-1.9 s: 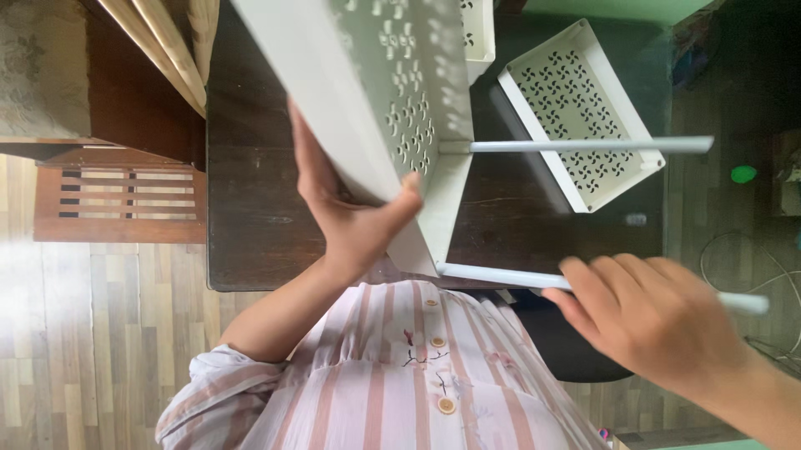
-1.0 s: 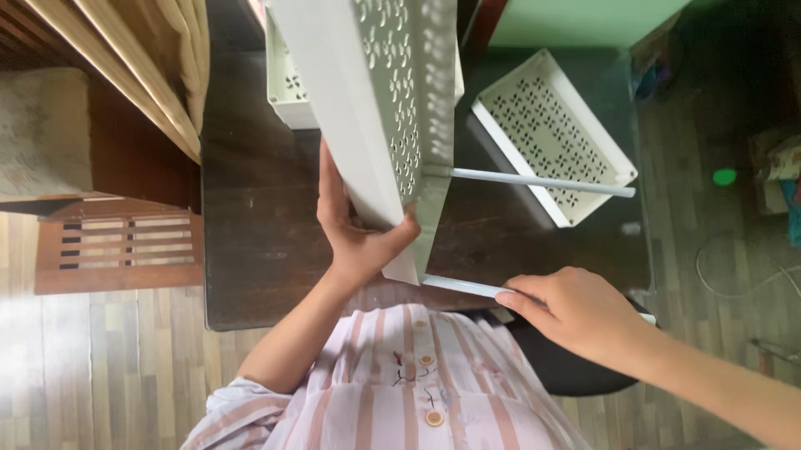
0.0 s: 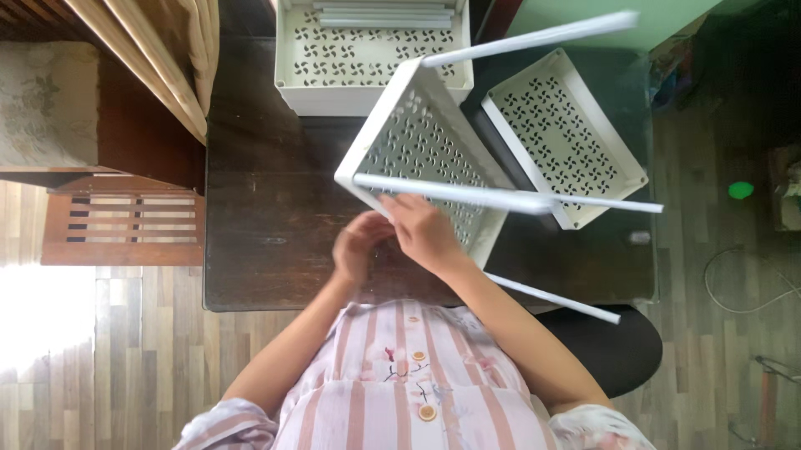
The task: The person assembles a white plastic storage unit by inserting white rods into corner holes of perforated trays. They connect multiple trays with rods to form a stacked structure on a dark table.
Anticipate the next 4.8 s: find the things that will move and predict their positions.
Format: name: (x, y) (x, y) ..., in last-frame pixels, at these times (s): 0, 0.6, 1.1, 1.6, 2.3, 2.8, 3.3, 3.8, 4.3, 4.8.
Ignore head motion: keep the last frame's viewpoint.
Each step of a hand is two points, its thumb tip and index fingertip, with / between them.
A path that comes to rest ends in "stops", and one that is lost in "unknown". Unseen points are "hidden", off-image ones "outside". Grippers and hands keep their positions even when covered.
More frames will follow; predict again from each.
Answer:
white perforated tray with four rods attached: (425, 169) (416, 214) (413, 216) (408, 220) (408, 234) (410, 240) (409, 242) (409, 248) (409, 241) (410, 229)
left hand: (361, 233)/(379, 208) (333, 272)/(326, 248) (324, 254)/(324, 281) (335, 261)/(316, 276) (325, 171)/(313, 164) (321, 178)/(312, 206) (332, 207)/(312, 193) (328, 227)/(325, 203) (330, 207)/(327, 194) (331, 192)/(325, 176)
right hand: (395, 219)/(383, 197) (445, 288)/(460, 274) (523, 250)/(519, 272) (503, 272)/(504, 285) (498, 177)/(505, 164) (504, 179)/(514, 204) (480, 196)/(495, 182) (484, 216)/(488, 197) (480, 204)/(486, 192) (482, 194)/(489, 186)

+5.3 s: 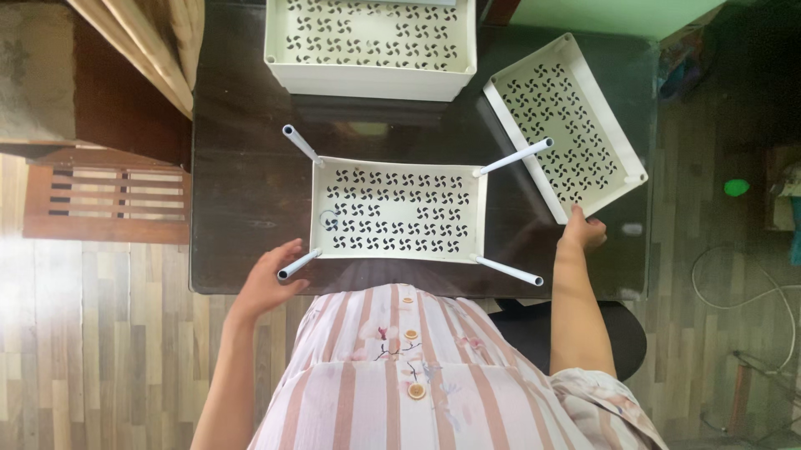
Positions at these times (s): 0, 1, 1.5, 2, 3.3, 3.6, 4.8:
white perforated tray with four rods attached: (398, 210) (398, 210) (397, 209) (383, 203) (339, 215) (352, 202) (358, 195)
white perforated plastic tray: (564, 127) (658, 125) (496, 132) (521, 128) (640, 103) (646, 115) (635, 115)
left hand: (302, 276)/(299, 241) (273, 213)/(294, 190) (339, 202)/(352, 214) (355, 187)/(363, 203) (473, 131)/(455, 165) (535, 131)/(501, 159) (551, 161)/(536, 167)
right hand: (581, 205)/(590, 218) (724, 269)/(716, 234) (662, 222)/(622, 204) (681, 213)/(645, 190) (678, 229)/(639, 215) (658, 241)/(628, 225) (650, 239)/(626, 234)

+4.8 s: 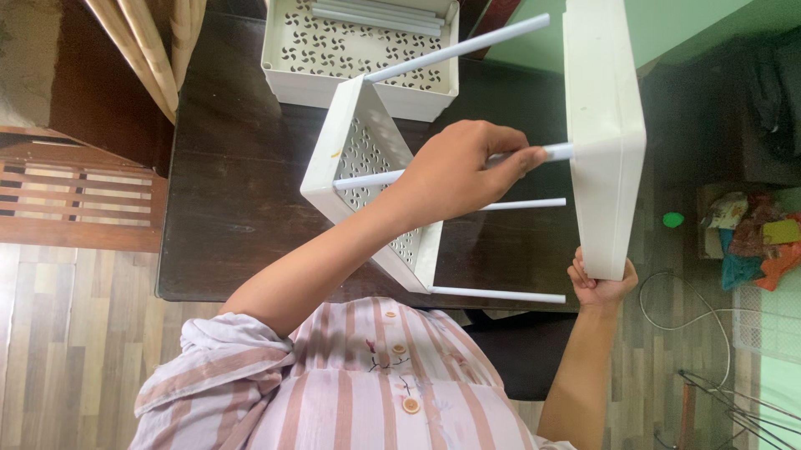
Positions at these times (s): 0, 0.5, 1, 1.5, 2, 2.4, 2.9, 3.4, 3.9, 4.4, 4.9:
white perforated tray with four rods attached: (369, 185) (343, 177) (332, 179) (338, 173) (345, 176) (346, 175) (337, 176) (337, 179) (338, 182) (348, 180) (321, 187)
white perforated plastic tray: (603, 138) (566, 147) (510, 186) (499, 235) (505, 208) (509, 203) (522, 199) (529, 218) (522, 227) (515, 225) (511, 223)
left hand: (544, 159)/(528, 168) (544, 218)/(522, 220) (520, 275)/(488, 276) (511, 273)/(482, 274) (520, 275)/(494, 274) (521, 274)/(499, 272) (514, 281)/(489, 279) (509, 298)/(483, 298) (504, 310)/(483, 303) (455, 308)/(470, 225) (474, 151)/(459, 141)
right hand: (615, 251)/(595, 246) (495, 228)/(491, 217) (463, 223)/(456, 216) (613, 269)/(562, 234) (596, 268)/(567, 225) (569, 255)/(575, 220) (568, 248)/(581, 207) (559, 255)/(563, 224) (556, 261)/(555, 237) (552, 251)/(553, 229) (553, 167)/(543, 173)

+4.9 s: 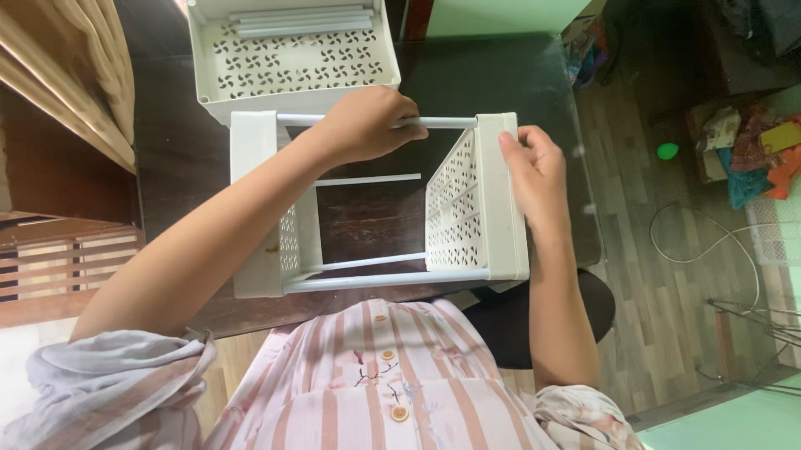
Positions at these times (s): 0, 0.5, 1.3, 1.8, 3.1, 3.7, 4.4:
white perforated tray with four rods attached: (275, 210) (273, 211) (263, 217) (256, 208) (418, 189) (412, 209) (219, 212)
white perforated plastic tray: (478, 202) (475, 209) (467, 213) (472, 213) (590, 215) (576, 194) (429, 172)
left hand: (423, 137)/(408, 130) (428, 135)/(409, 134) (429, 139)/(413, 138) (429, 137)/(413, 131) (494, 339)/(518, 326) (447, 161)/(433, 160) (388, 262)/(358, 272)
right hand: (506, 136)/(500, 143) (504, 142)/(487, 152) (499, 148)/(477, 151) (556, 142)/(507, 149) (575, 199)/(572, 195) (539, 242)/(543, 222) (472, 234)/(463, 212)

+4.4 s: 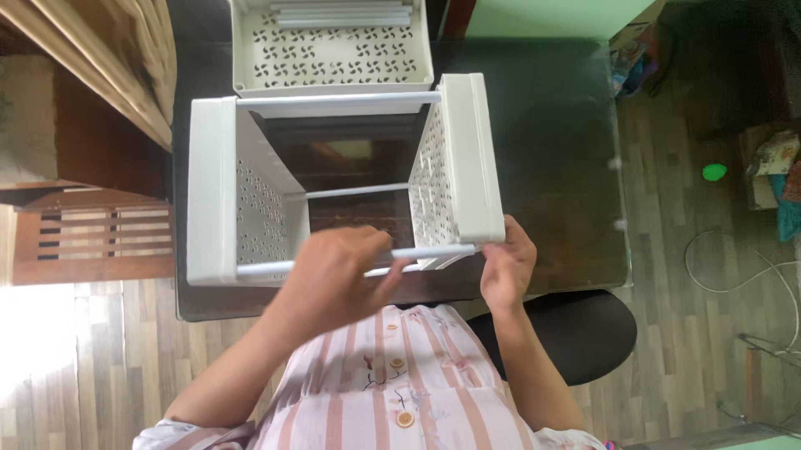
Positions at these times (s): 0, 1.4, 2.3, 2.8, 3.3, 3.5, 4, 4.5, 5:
white perforated tray with four rods attached: (248, 200) (252, 220) (254, 221) (268, 228) (278, 245) (273, 245) (271, 241) (253, 221) (226, 228)
white perforated plastic tray: (453, 175) (466, 184) (469, 184) (474, 189) (477, 182) (474, 180) (477, 185) (464, 186) (440, 200)
left hand: (405, 261)/(375, 269) (433, 291)/(420, 281) (434, 289)/(420, 279) (395, 180)/(383, 144) (443, 138)/(436, 148) (436, 127)/(420, 138) (429, 108)/(410, 124) (434, 313)/(414, 263) (420, 297)/(384, 302)
right hand: (491, 241)/(484, 218) (499, 241)/(508, 246) (507, 245)/(512, 251) (531, 244)/(514, 262) (536, 239)/(520, 257) (536, 236)/(518, 256) (539, 238)/(527, 260) (517, 245)/(496, 250) (490, 265)/(471, 274)

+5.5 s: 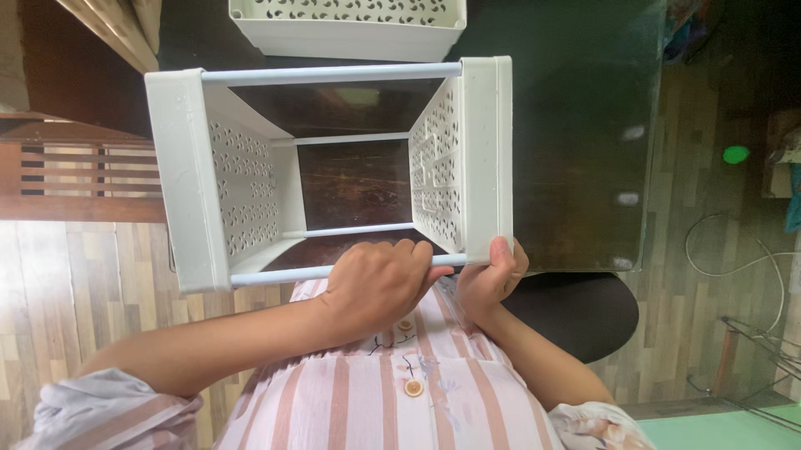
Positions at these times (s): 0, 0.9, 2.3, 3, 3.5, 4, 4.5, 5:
white perforated tray with four rods attached: (228, 185) (249, 206) (256, 144) (228, 182) (228, 179) (333, 186) (392, 180) hidden
white perforated plastic tray: (463, 169) (473, 161) (523, 140) (458, 176) (454, 177) (499, 219) (423, 173) (399, 175)
left hand: (446, 273)/(407, 275) (408, 58)/(375, 76) (452, 184)/(416, 208) (419, 223)/(384, 222) (427, 223)/(388, 225) (373, 109)/(351, 144) (297, 78)/(318, 87) (298, 151)/(252, 64)
right hand: (502, 244)/(483, 256) (517, 84)/(510, 106) (550, 214)/(553, 197) (492, 235)/(484, 223) (482, 236)/(478, 226) (583, 288)/(522, 228) (544, 141)/(587, 89) (525, 150)/(596, 73)

